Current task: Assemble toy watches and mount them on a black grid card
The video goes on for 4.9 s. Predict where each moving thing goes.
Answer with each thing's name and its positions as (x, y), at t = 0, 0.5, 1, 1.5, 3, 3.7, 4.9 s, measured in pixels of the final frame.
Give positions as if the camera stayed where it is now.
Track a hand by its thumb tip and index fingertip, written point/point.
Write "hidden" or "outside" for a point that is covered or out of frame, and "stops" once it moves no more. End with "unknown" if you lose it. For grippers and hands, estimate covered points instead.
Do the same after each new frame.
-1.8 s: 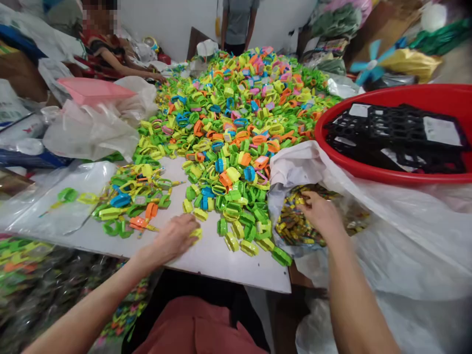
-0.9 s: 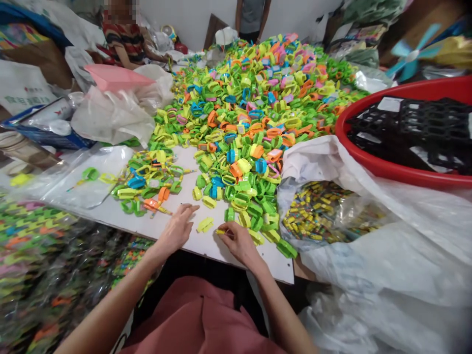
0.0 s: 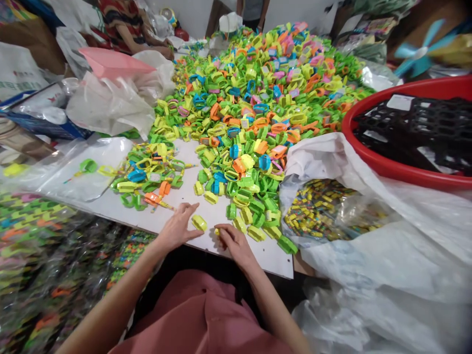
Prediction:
yellow printed watch insert: (217, 231) (220, 229) (217, 216) (212, 229) (216, 229) (216, 220) hidden
left hand: (200, 228)/(199, 205) (198, 229)/(198, 229) (198, 224)/(201, 226) (201, 228)/(203, 234) (206, 230)/(206, 229) (211, 222)/(209, 221) (209, 172)/(208, 165)
right hand: (220, 230)/(214, 230) (214, 227)/(211, 226) (211, 215)/(208, 214) (209, 228)/(208, 233) (212, 228)/(210, 227) (218, 221)/(216, 218) (283, 210)/(280, 203)

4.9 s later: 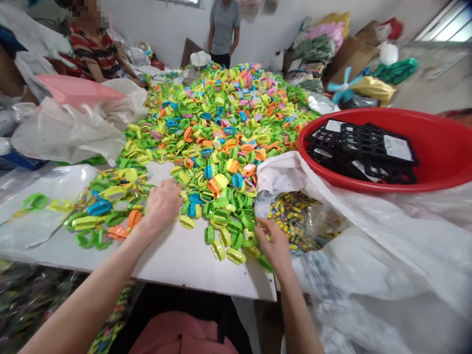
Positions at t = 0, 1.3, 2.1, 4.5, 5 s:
yellow toy watch band: hidden (190, 251) (200, 253) (152, 224) (152, 224)
yellow toy watch band: (187, 222) (187, 222) (187, 222) hidden (198, 248)
yellow printed watch insert: (262, 229) (206, 246) (210, 252) (141, 215) (141, 215)
left hand: (180, 196)/(180, 189) (195, 253)/(195, 250) (207, 256)/(206, 254) unknown
right hand: (256, 228)/(253, 220) (203, 251)/(199, 247) (212, 251)/(209, 251) unknown

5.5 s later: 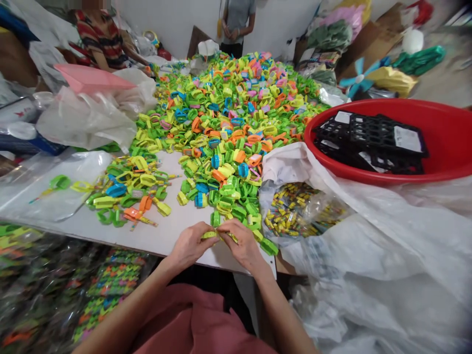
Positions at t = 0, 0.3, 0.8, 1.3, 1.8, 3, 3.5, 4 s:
yellow toy watch band: (209, 235) (211, 248) hidden hidden hidden hidden hidden hidden
yellow toy watch band: (182, 198) (182, 198) (182, 198) (199, 212) (209, 230) hidden hidden hidden
green toy watch band: hidden hidden hidden hidden hidden (178, 199) (195, 227) (197, 231)
yellow printed watch insert: (223, 233) (219, 248) hidden hidden hidden hidden hidden hidden
yellow printed watch insert: hidden hidden (282, 205) (269, 201) (221, 230) hidden hidden hidden
left hand: (214, 237)/(214, 236) (216, 248)/(217, 246) (168, 187)/(171, 186) (201, 216)/(197, 214) (215, 231)/(215, 230) (185, 202)/(181, 197) (182, 222)/(189, 210) (193, 229)/(195, 230)
right hand: (223, 234)/(217, 234) (221, 248)/(217, 249) (274, 206)/(270, 199) (265, 205)/(264, 202) (221, 227)/(218, 226) (288, 215)/(281, 212) (292, 188)/(294, 181) (288, 204)/(292, 205)

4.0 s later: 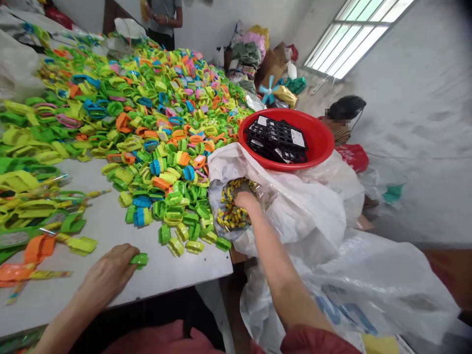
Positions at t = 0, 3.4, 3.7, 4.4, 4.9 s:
yellow toy watch band: (131, 213) (131, 213) (140, 246) (150, 259) (157, 263)
yellow printed watch insert: hidden hidden (231, 214) (165, 252) (171, 256)
left hand: (132, 260)/(137, 258) (120, 205)/(119, 200) (132, 246)/(135, 237) (156, 261)/(156, 258) (165, 262)/(164, 260)
right hand: (233, 199)/(237, 199) (232, 219)/(226, 213) (235, 219)/(228, 214) (163, 258)/(156, 251) (170, 257)/(171, 253)

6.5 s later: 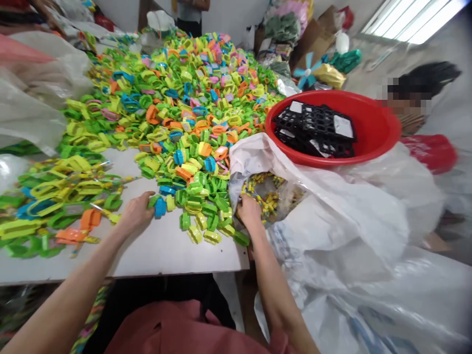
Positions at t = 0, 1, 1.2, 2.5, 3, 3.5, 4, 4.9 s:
green toy watch band: (153, 202) (173, 234) (179, 236) hidden hidden hidden hidden hidden
blue toy watch band: (160, 207) (164, 256) stops
yellow toy watch band: (170, 203) (170, 203) (170, 203) (169, 198) (174, 220) (179, 228) (183, 232) hidden
yellow printed watch insert: hidden hidden hidden hidden (189, 216) (196, 225) (198, 231) hidden
left hand: (156, 207)/(156, 194) (181, 235)/(182, 230) (186, 237)/(185, 235) (172, 200)/(172, 194) (180, 221)/(177, 213) (187, 230)/(188, 225) (192, 232)/(192, 230) (157, 186)/(155, 184)
right hand: (244, 203)/(241, 199) (188, 229)/(185, 226) (189, 229)/(186, 230) (247, 212)/(241, 213) (199, 215)/(193, 213) (196, 224)/(193, 222) (201, 228)/(194, 228) (247, 220)/(246, 216)

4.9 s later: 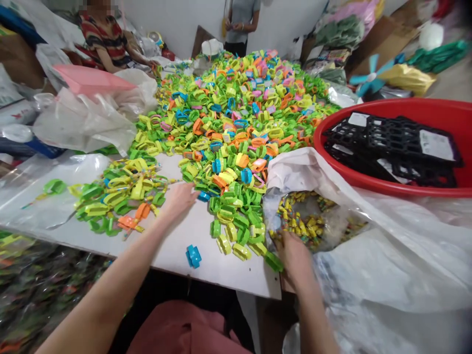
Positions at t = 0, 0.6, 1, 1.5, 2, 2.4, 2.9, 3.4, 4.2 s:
blue toy watch band: (204, 197) (201, 197) (196, 198) (193, 218) (205, 233) (208, 249) (61, 180) stops
green toy watch band: hidden hidden hidden hidden hidden hidden (199, 186) (185, 191) (192, 223)
yellow printed watch insert: hidden (275, 237) (276, 224) (217, 224) (221, 231) (221, 251) hidden hidden hidden
yellow printed watch insert: hidden hidden hidden hidden hidden hidden hidden (287, 218) (215, 238)
left hand: (194, 190)/(192, 187) (195, 205)/(198, 200) (192, 207)/(194, 208) (188, 219)/(192, 218) (211, 235)/(212, 233) (216, 250)/(216, 250) (160, 170)/(159, 166) (190, 175)/(191, 166) (184, 220)/(200, 215)
right hand: (280, 241)/(278, 235) (286, 246)/(277, 241) (273, 227)/(270, 222) (218, 227)/(214, 221) (217, 231)/(216, 228) (219, 250)/(215, 251) (286, 221)/(284, 216) (285, 222)/(288, 216) (217, 244)/(209, 232)

